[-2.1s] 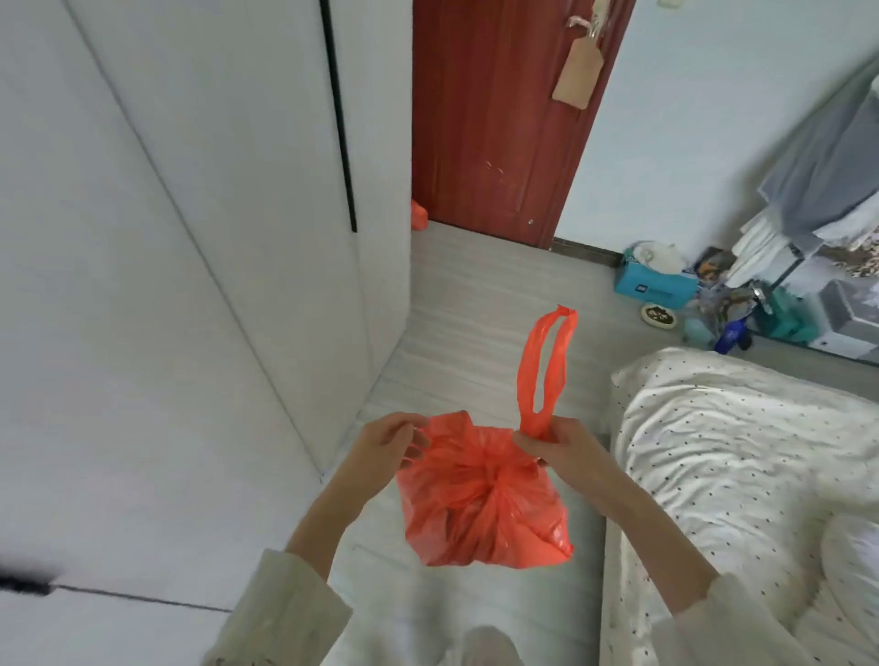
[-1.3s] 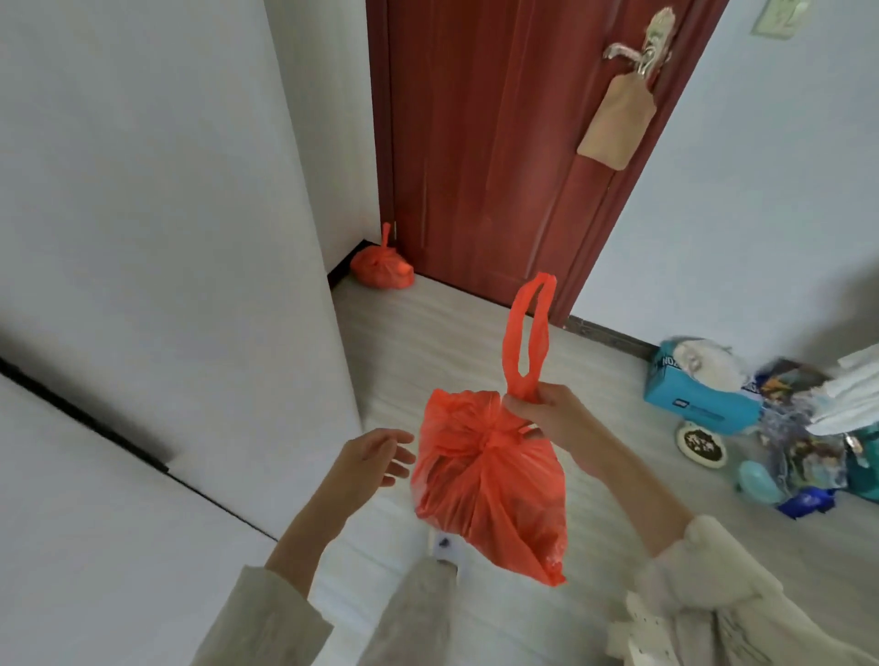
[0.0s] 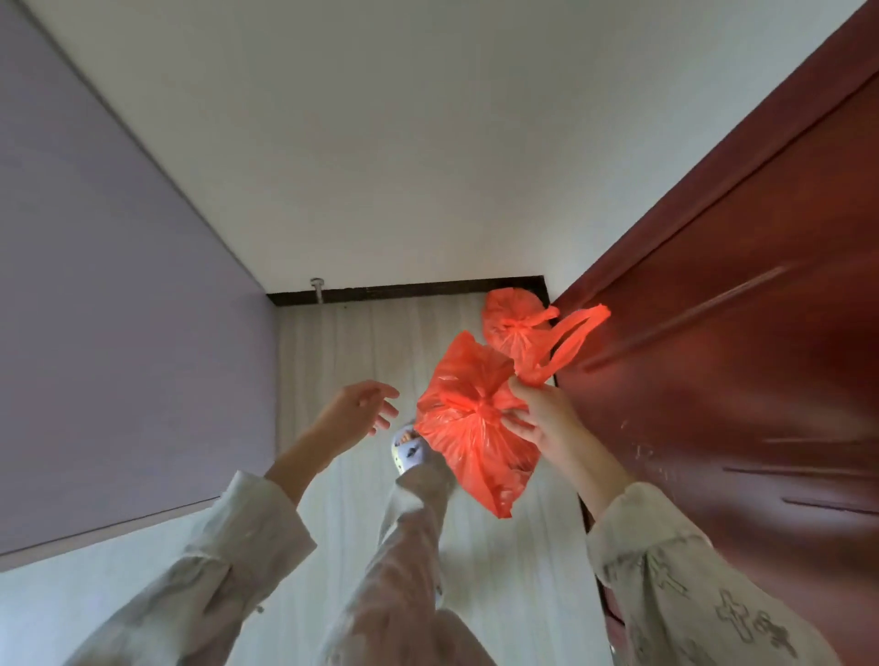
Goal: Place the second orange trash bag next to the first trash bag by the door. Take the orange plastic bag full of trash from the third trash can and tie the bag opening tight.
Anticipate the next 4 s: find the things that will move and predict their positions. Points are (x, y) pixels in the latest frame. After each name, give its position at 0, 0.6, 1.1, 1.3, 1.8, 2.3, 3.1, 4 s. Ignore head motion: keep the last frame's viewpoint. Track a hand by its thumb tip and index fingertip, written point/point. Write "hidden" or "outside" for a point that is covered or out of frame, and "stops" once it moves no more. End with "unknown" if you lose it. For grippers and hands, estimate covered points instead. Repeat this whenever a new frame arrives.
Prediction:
orange plastic trash bag: (478, 423) (451, 322) (454, 315) (450, 315) (450, 315) (450, 315) hidden hidden
left hand: (375, 395)/(398, 396) (414, 307)/(426, 305) (421, 326)/(430, 326) (415, 332)/(424, 332) (369, 385)/(380, 374) outside unknown
right hand: (505, 379)/(504, 381) (472, 301)/(472, 301) (474, 304)/(471, 303) (465, 305)/(460, 304) (412, 328)/(406, 341) outside unknown

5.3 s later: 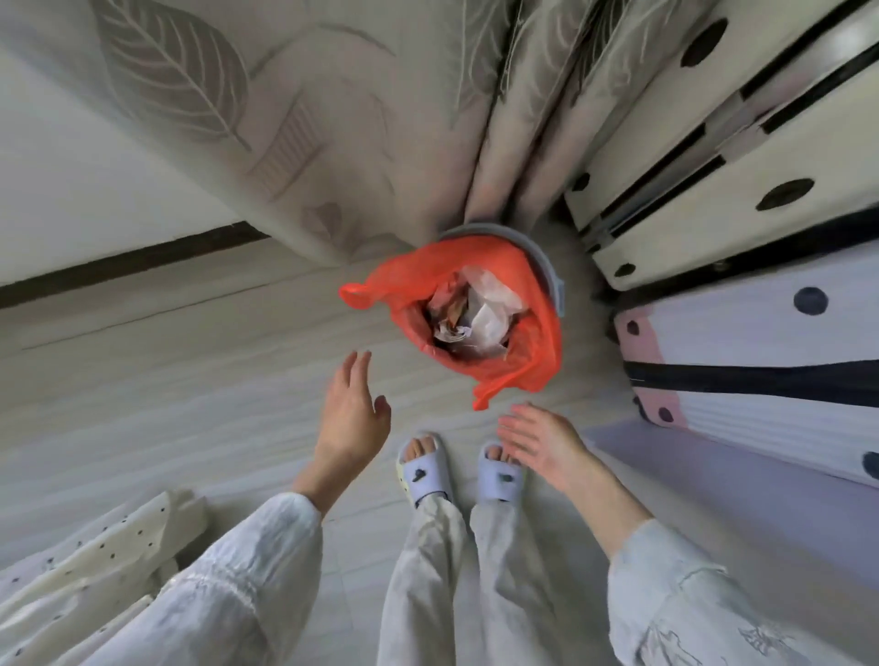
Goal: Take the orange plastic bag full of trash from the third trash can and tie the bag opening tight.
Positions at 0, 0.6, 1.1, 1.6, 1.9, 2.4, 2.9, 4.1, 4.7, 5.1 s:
orange plastic trash bag: (471, 313) (471, 313) (498, 313) (542, 324) (563, 334) (641, 459) outside (443, 545) (450, 545) (448, 527)
left hand: (376, 402)/(361, 356) (370, 324)/(376, 286) (447, 296)/(436, 306) (499, 264)/(521, 274) (515, 232)/(549, 253) unknown
right hand: (516, 404)/(502, 407) (488, 388)/(480, 390) (580, 328)/(567, 329) (670, 263)/(663, 262) (758, 241)/(762, 231) unknown

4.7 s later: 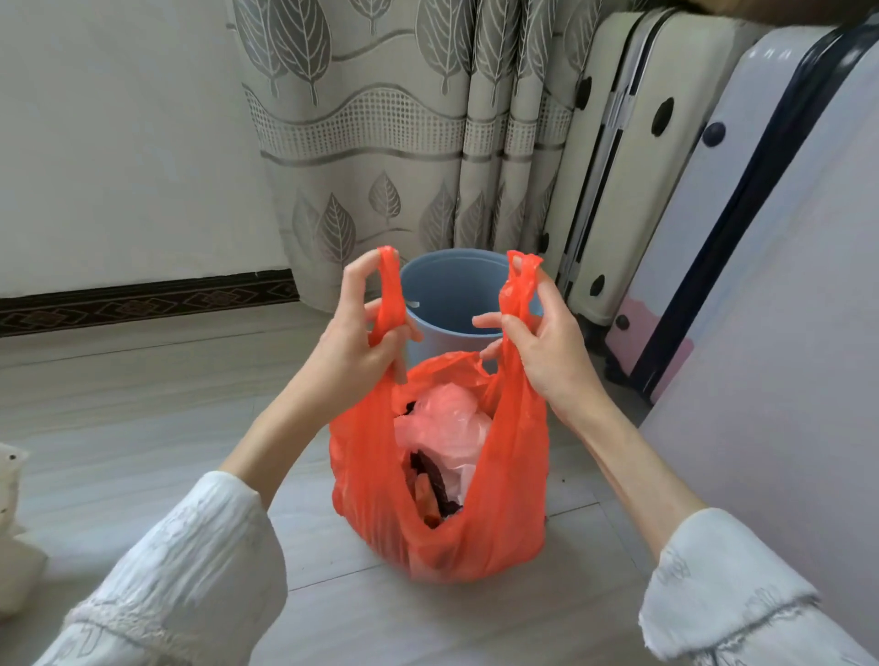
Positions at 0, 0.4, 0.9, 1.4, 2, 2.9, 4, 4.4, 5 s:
orange plastic trash bag: (439, 467) (439, 504) (443, 516) (442, 512) (444, 526) (439, 534) (436, 558) (444, 555) (444, 555)
left hand: (403, 324)/(398, 255) (402, 347)/(381, 320) (415, 450)/(397, 382) (359, 382)/(372, 401) (373, 411)/(387, 433) (371, 419)/(382, 423) (436, 432)/(439, 455) (454, 439)/(451, 470) (443, 455)/(438, 465)
right hand: (504, 313)/(506, 257) (510, 348)/(519, 335) (480, 441)/(492, 411) (538, 395)/(511, 424) (527, 407)/(515, 422) (519, 395)/(517, 417) (443, 423)/(451, 446) (476, 398)/(473, 431) (458, 431)/(467, 453)

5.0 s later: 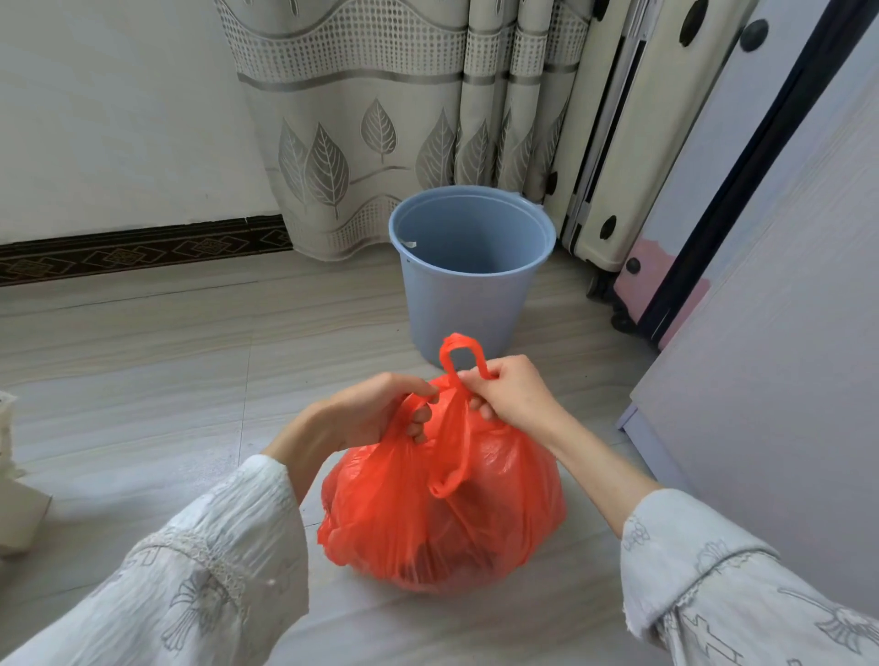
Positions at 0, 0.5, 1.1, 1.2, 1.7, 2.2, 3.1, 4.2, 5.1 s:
orange plastic trash bag: (439, 494) (430, 483) (461, 476) (461, 467) (430, 474) (443, 500) (437, 507) (503, 494) (455, 488)
left hand: (439, 395)/(434, 405) (445, 364)/(459, 402) (409, 315)/(428, 332) (383, 319)/(401, 329) (329, 354)/(342, 366) (314, 378)/(324, 390) (395, 431)/(393, 433) (493, 379)/(492, 425) (426, 356)/(436, 358)
right hand: (455, 371)/(465, 393) (465, 367)/(468, 357) (486, 310)/(468, 354) (518, 314)/(489, 336) (596, 350)/(558, 384) (600, 373)/(576, 413) (584, 445)/(558, 454) (578, 391)/(570, 390) (476, 405)/(474, 409)

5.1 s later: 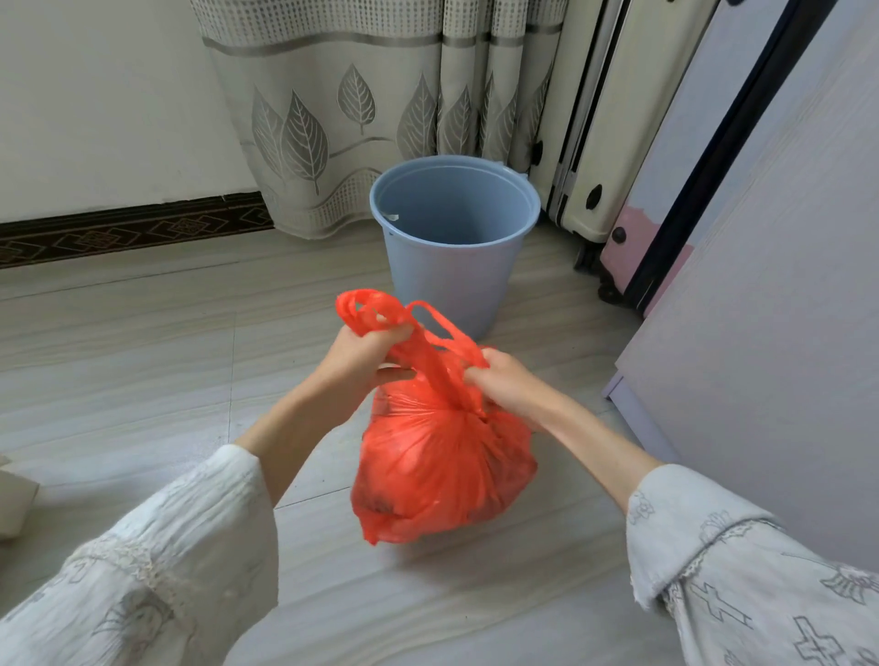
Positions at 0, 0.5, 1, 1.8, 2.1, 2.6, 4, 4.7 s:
orange plastic trash bag: (442, 456) (440, 498) (461, 496) (467, 487) (472, 494) (487, 501) (488, 509) (467, 506)
left hand: (409, 327)/(419, 329) (435, 355)/(429, 329) (446, 382)/(438, 412) (438, 392)/(434, 414) (451, 441)/(465, 430) (462, 447)/(472, 427) (485, 442)/(479, 442) (455, 426)/(449, 443)
right hand: (462, 376)/(460, 379) (431, 381)/(448, 418) (472, 379)/(466, 410) (481, 423)/(486, 426) (487, 461)/(482, 459) (488, 449)/(483, 455) (483, 443)/(478, 425) (477, 427)/(468, 418)

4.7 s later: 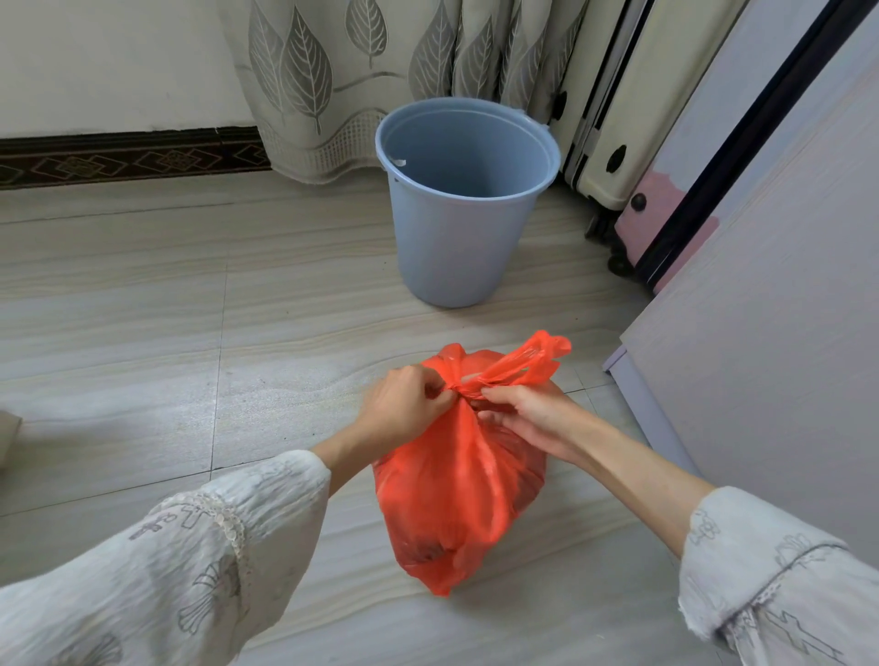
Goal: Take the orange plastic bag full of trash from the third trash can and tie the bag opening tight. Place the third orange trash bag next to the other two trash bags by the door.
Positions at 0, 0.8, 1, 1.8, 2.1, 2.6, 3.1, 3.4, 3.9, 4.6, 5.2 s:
orange plastic trash bag: (459, 470) (458, 473) (460, 477) (468, 459) (473, 427) (488, 429) (506, 215) hidden hidden hidden hidden
left hand: (452, 389)/(445, 405) (458, 391)/(451, 393) (464, 400)/(457, 399) (447, 397)/(460, 399) (473, 371)/(481, 375) (432, 377)/(438, 359) (417, 233)/(451, 248) unknown
right hand: (475, 392)/(467, 382) (480, 401)/(473, 377) (473, 419)/(459, 407) (506, 367)/(512, 372) (532, 341)/(541, 335) (523, 333)/(526, 331) (587, 134)/(632, 69) unknown

